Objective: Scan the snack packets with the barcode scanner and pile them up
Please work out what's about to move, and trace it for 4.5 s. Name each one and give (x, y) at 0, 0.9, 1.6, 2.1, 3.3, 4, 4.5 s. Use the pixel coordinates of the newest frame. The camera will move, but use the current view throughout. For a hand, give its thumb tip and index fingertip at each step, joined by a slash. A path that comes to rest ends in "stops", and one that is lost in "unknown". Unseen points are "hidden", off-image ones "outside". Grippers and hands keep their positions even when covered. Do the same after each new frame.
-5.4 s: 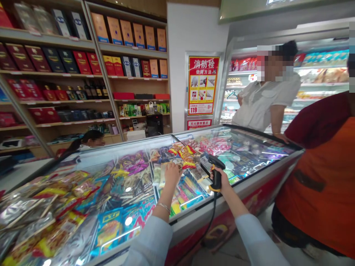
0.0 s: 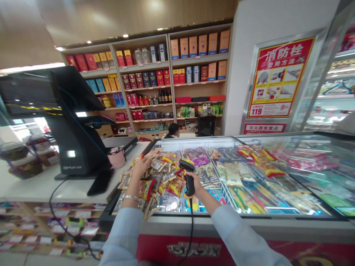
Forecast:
black and yellow barcode scanner: (189, 177) (303, 176) (332, 188) (332, 188) (333, 189) (253, 172) (238, 174)
yellow and red snack packet: hidden (275, 170) (275, 170) (274, 173) (267, 170) (206, 157) (201, 157)
right hand: (187, 172)/(184, 175) (298, 169)/(295, 171) (325, 181)/(325, 182) (325, 181)/(325, 182) (328, 181)/(329, 183) (248, 166)/(247, 168) (231, 170)/(232, 175)

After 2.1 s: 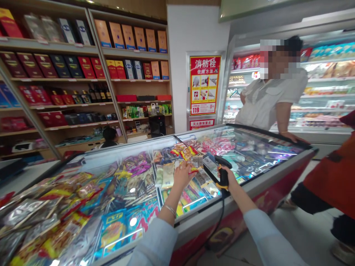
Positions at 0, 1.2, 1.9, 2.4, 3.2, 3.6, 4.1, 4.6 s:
black and yellow barcode scanner: (223, 171) (222, 173) (163, 179) (145, 189) (144, 180) (106, 186) (105, 199) (123, 187)
yellow and red snack packet: (190, 169) (184, 169) (120, 173) (112, 175) (74, 177) (18, 197) (14, 202) hidden
left hand: (195, 172)/(192, 167) (189, 177)/(190, 174) (128, 178)/(122, 178) (123, 179)/(117, 181) (86, 183)/(78, 179) (30, 199)/(16, 197) (21, 202)/(13, 199) (33, 192)/outside
right hand: (220, 167)/(220, 167) (220, 167)/(220, 169) (159, 174)/(159, 176) (138, 186)/(140, 192) (139, 175)/(140, 177) (103, 182)/(102, 186) (103, 194)/(101, 198) (121, 180)/(121, 185)

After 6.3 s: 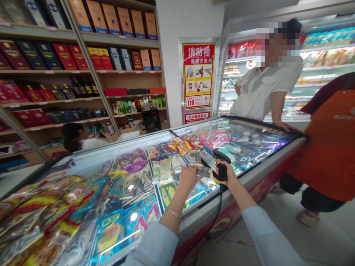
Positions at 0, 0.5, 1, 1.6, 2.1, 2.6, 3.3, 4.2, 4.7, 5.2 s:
black and yellow barcode scanner: (222, 166) (221, 166) (221, 168) (151, 176) (136, 187) (140, 183) (139, 185) (145, 180) (100, 201) (94, 213)
small clear and tan snack packet: (203, 171) (202, 174) (188, 168) (108, 171) (101, 175) (100, 176) (97, 175) (84, 179) outside outside
left hand: (202, 176)/(198, 168) (202, 180)/(195, 170) (189, 177)/(184, 169) (110, 179)/(102, 174) (103, 180)/(96, 177) (102, 181)/(94, 177) (99, 180)/(92, 178) (86, 185)/(77, 183) outside outside
right hand: (219, 161)/(219, 162) (218, 162)/(219, 163) (217, 163)/(217, 162) (146, 172)/(147, 173) (129, 184)/(129, 186) (133, 179)/(133, 181) (133, 183)/(133, 184) (138, 177)/(139, 176) (95, 195)/(94, 198) (89, 208)/(89, 209)

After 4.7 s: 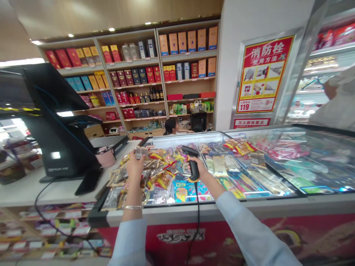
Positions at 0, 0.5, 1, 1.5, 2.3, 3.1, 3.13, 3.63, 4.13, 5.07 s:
black and yellow barcode scanner: (192, 163) (185, 170) (185, 170) (204, 163) (299, 167) (298, 171) (297, 170) (296, 171) (295, 167) (212, 163)
small clear and tan snack packet: (141, 153) (135, 164) (138, 165) hidden hidden hidden hidden hidden hidden hidden
small clear and tan snack packet: (257, 158) (257, 158) (257, 158) (257, 158) (257, 158) (257, 157) (257, 157) (256, 160) (227, 155) (179, 150)
left hand: (143, 155)/(135, 150) (139, 162)/(129, 161) (138, 163)/(128, 162) (153, 153)/(144, 150) (253, 159)/(245, 152) (263, 165)/(249, 156) (263, 164)/(249, 156) (257, 164)/(250, 161) (223, 155)/(222, 155) (181, 156)/(180, 154)
right hand: (190, 158)/(189, 160) (183, 165)/(182, 167) (183, 166)/(181, 168) (201, 158)/(199, 159) (296, 162)/(293, 161) (294, 165)/(293, 165) (294, 165)/(293, 165) (292, 165)/(292, 166) (290, 161)/(290, 162) (208, 159)/(207, 161)

